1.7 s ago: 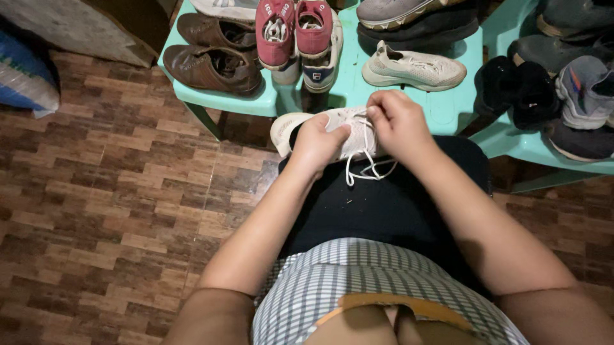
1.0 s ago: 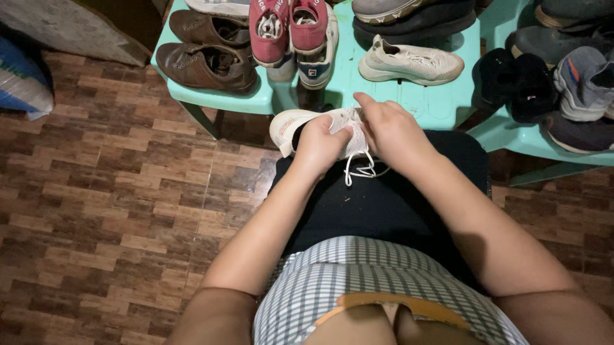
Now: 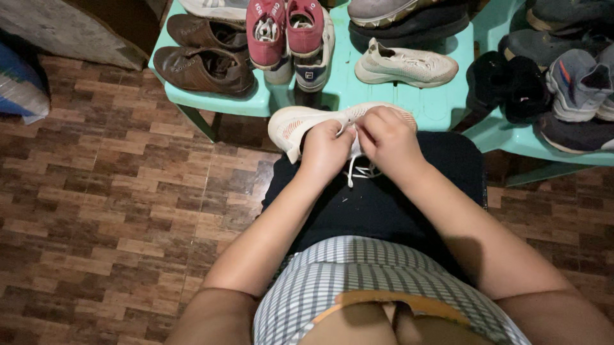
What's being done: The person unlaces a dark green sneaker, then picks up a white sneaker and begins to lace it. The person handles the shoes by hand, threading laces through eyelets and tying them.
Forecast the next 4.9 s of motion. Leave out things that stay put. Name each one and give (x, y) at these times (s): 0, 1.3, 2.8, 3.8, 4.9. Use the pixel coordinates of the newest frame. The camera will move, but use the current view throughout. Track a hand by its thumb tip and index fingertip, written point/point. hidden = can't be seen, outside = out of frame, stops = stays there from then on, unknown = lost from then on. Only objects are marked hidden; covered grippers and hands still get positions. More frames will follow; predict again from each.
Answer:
white knit sneaker: (339, 127) (334, 120) (329, 111) (329, 120) (327, 122)
white shoelace: (353, 153) (354, 150) (353, 139) (346, 147) (339, 117)
left hand: (353, 128)/(350, 134) (344, 127)/(327, 128) (321, 124)/(321, 116) (332, 132)/(329, 111) (329, 135)/(327, 115)
right hand: (360, 130)/(364, 125) (365, 118)/(361, 119) (383, 115)/(390, 105) (345, 141)/(350, 130) (349, 140)/(352, 133)

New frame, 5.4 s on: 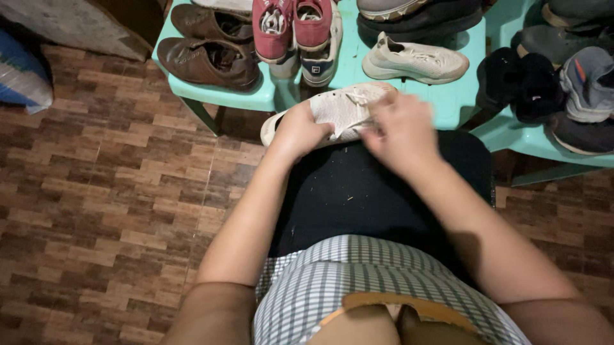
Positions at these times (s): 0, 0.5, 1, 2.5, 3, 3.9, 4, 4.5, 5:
white shoelace: (357, 115) (364, 106) (356, 103) (361, 105) (363, 126) (374, 116) (390, 102) (392, 127) (367, 136)
left hand: (333, 127)/(331, 105) (337, 131)/(339, 108) (333, 128)/(334, 108) (332, 103)/(343, 105) (341, 112)/(350, 117) (330, 101)/(335, 106) (328, 100)/(334, 107) (340, 107)/(345, 113) (343, 111)/(353, 111)
right hand: (370, 135)/(378, 118) (346, 138)/(350, 134) (342, 126)/(351, 121) (361, 132)/(357, 125) (370, 113)/(375, 109) (434, 112)/(422, 111) (534, 93)/(514, 104) (469, 105)/(486, 100) (361, 99)/(364, 91)

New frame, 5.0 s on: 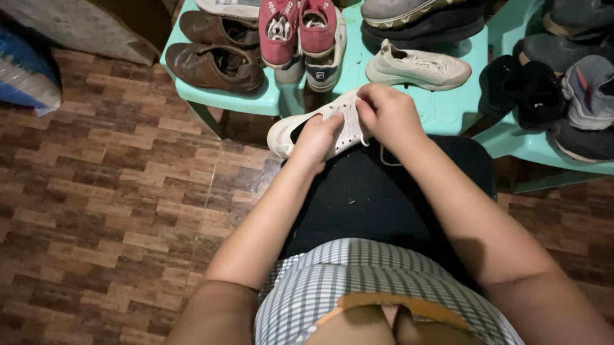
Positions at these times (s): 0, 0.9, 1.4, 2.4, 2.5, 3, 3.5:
white shoelace: (366, 139) (358, 104) (371, 146) (375, 118) (372, 113) (364, 112) (378, 120)
left hand: (342, 115)/(351, 115) (339, 117)/(348, 114) (344, 120)/(350, 121) (348, 141)/(340, 109) (348, 134)/(335, 103) (347, 129)/(327, 118) (345, 131)/(327, 115)
right hand: (359, 103)/(362, 95) (359, 124)/(354, 103) (370, 106)/(375, 105) (403, 111)/(403, 106) (404, 116)/(399, 96) (367, 119)/(375, 120) (468, 67)/(465, 78)

